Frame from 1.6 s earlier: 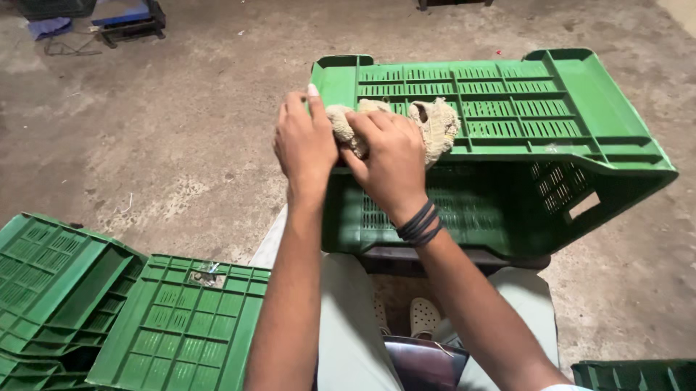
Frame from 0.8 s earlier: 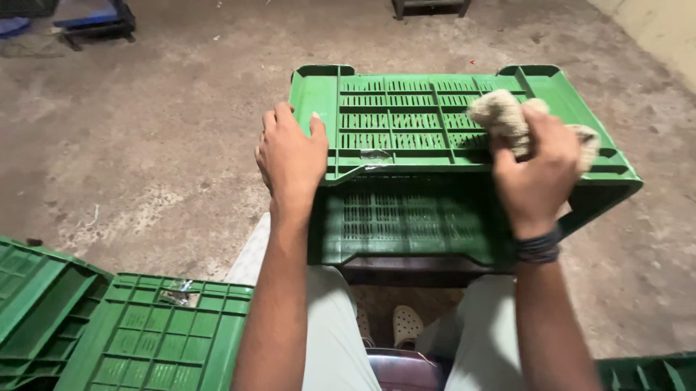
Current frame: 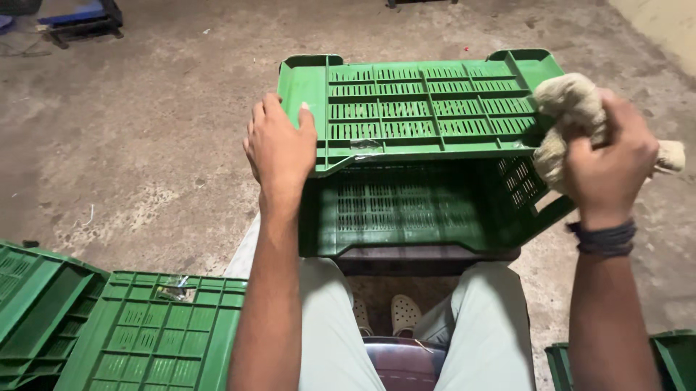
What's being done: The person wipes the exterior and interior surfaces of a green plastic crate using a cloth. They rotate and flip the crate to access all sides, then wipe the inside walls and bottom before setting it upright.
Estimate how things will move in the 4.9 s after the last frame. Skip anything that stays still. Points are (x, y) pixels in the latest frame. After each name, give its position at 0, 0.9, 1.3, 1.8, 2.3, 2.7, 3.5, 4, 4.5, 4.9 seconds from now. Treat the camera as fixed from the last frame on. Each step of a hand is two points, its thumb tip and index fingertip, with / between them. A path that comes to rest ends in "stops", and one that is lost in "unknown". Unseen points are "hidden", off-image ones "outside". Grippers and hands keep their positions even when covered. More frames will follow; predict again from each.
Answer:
green plastic crate: (426, 150) (429, 151) (429, 150) (430, 148) (431, 149) (425, 145) (436, 151) (441, 149) stops
beige cleaning cloth: (576, 125) (550, 89) (573, 106) (535, 69) (572, 109) (480, 63) (391, 75) (510, 111) (581, 106) (452, 126)
left hand: (304, 106)/(278, 98) (325, 123)/(316, 123) (328, 127)/(310, 101) (317, 122)/(319, 102) (310, 116)/(309, 95) (328, 103)/(316, 86) (291, 87)/(277, 84) (285, 81)/(285, 90) (280, 79)/(285, 99) (280, 86)/(276, 87)
right hand: (573, 129)/(583, 101) (548, 91)/(553, 71) (578, 117)/(591, 80) (534, 67)/(550, 54) (578, 121)/(584, 87) (476, 54)/(481, 40) (326, 103)/(320, 95) (484, 146)/(455, 132) (564, 124)/(564, 94) (375, 130)/(373, 105)

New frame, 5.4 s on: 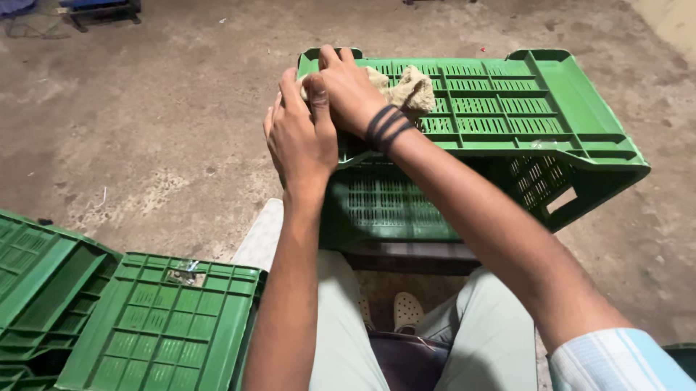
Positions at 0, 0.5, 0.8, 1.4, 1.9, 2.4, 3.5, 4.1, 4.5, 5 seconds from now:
beige cleaning cloth: (389, 89) (380, 61) (392, 91) (583, 106) (493, 99) (482, 97) (438, 123) (591, 121) (409, 102) (413, 66)
left hand: (320, 80)/(294, 62) (328, 88)/(303, 83) (320, 80)/(301, 79) (322, 81)/(306, 83) (319, 78)/(302, 80) (322, 80)/(313, 90) (324, 82)/(315, 90) (389, 91)/(352, 74) (326, 64)/(328, 66) (327, 63)/(320, 62)
right hand: (315, 102)/(309, 91) (327, 70)/(317, 66) (337, 129)/(329, 120) (592, 129)/(574, 109) (464, 133)/(447, 85) (473, 127)/(447, 103) (441, 160)/(405, 148) (562, 152)/(548, 110) (361, 132)/(343, 98) (401, 65)/(394, 54)

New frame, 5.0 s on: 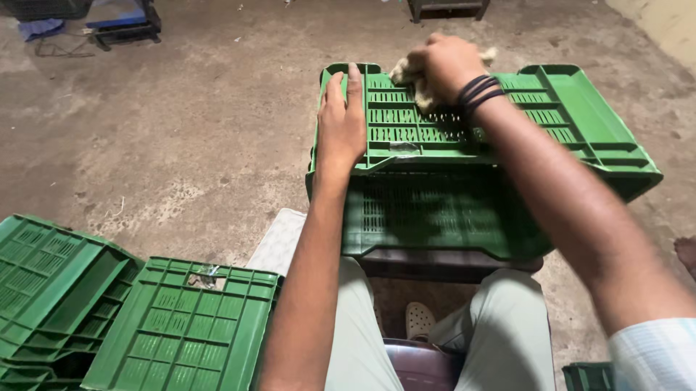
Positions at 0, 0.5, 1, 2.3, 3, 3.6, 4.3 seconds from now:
beige cleaning cloth: (426, 76) (563, 87) (519, 82) (554, 103) (518, 113) (508, 121) (660, 137)
left hand: (352, 72)/(342, 72) (368, 77)/(353, 79) (364, 74)/(353, 78) (360, 84)/(345, 85) (363, 87)/(347, 89) stops
right hand: (415, 75)/(409, 65) (570, 83)/(578, 67) (508, 70)/(503, 44) (568, 122)/(576, 86) (563, 136)/(538, 95) (526, 153)/(508, 113) outside/(694, 123)

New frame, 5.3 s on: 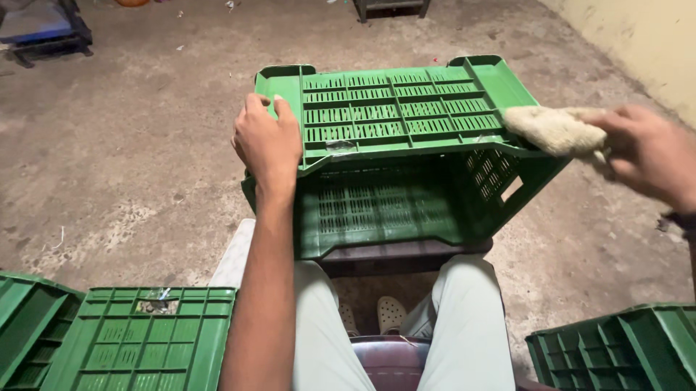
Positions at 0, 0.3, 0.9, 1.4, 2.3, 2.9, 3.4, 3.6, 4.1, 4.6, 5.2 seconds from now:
beige cleaning cloth: (557, 133) (586, 179) (554, 212) (518, 227) (555, 80) (501, 114) (504, 107) (547, 144) (487, 82) (505, 112) (455, 93)
left hand: (275, 98)/(266, 104) (267, 98)/(267, 97) (290, 230)/(252, 240) (263, 222)/(272, 208) (263, 95)/(270, 105) (416, 160)/(392, 123) (410, 148)/(384, 119) (407, 148)/(382, 121) (412, 148)/(383, 123) (404, 145)/(378, 125) (400, 144)/(378, 126)
right hand: (590, 161)/(578, 125) (624, 203)/(603, 167) (546, 225)/(562, 206) (515, 212)/(514, 209) (542, 89)/(544, 83) (512, 125)/(511, 110) (528, 114)/(503, 89) (574, 142)/(546, 121) (502, 75)/(488, 49) (530, 115)/(515, 94) (441, 90)/(437, 75)

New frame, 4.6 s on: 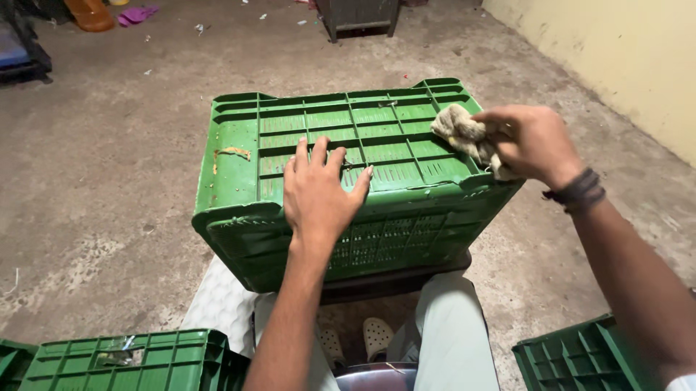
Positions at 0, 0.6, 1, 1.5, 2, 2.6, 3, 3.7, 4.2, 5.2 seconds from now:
green plastic crate: (355, 182) (357, 189) (358, 186) (364, 198) (367, 182) (368, 188) (371, 185) (367, 185) stops
beige cleaning cloth: (468, 135) (418, 116) (424, 163) (416, 169) (328, 153) (297, 170) (364, 168) (293, 169) (423, 155) (297, 157)
left hand: (368, 172)/(341, 151) (364, 171)/(341, 152) (356, 171)/(338, 154) (258, 147)/(248, 130) (247, 141)/(227, 128) (239, 139)/(216, 125) (245, 140)/(219, 126) (235, 139)/(210, 126) (237, 130)/(210, 114) (219, 129)/(207, 110)
right hand: (492, 137)/(475, 117) (404, 114)/(399, 99) (423, 174)/(399, 163) (412, 178)/(392, 148) (336, 191)/(323, 169) (270, 195)/(244, 177) (385, 192)/(356, 177) (294, 203)/(262, 186) (439, 153)/(425, 132) (239, 165)/(230, 150)

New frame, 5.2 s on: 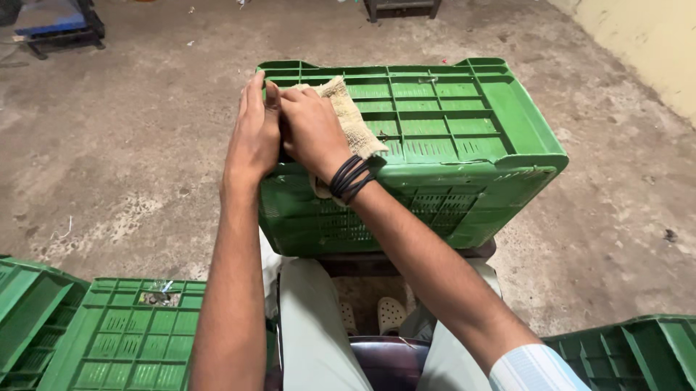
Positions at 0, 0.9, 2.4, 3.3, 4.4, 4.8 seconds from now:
beige cleaning cloth: (339, 122) (315, 107) (324, 118) (469, 90) (464, 119) (325, 135)
left hand: (271, 85)/(258, 69) (207, 87)/(215, 60) (208, 87)/(223, 76) (221, 79)/(240, 88) (245, 78)/(252, 94) (232, 82)/(254, 84)
right hand: (283, 125)/(277, 109) (276, 90)/(257, 74) (291, 151)/(264, 140) (472, 118)/(468, 77) (486, 154)/(474, 118) (337, 162)/(310, 134)

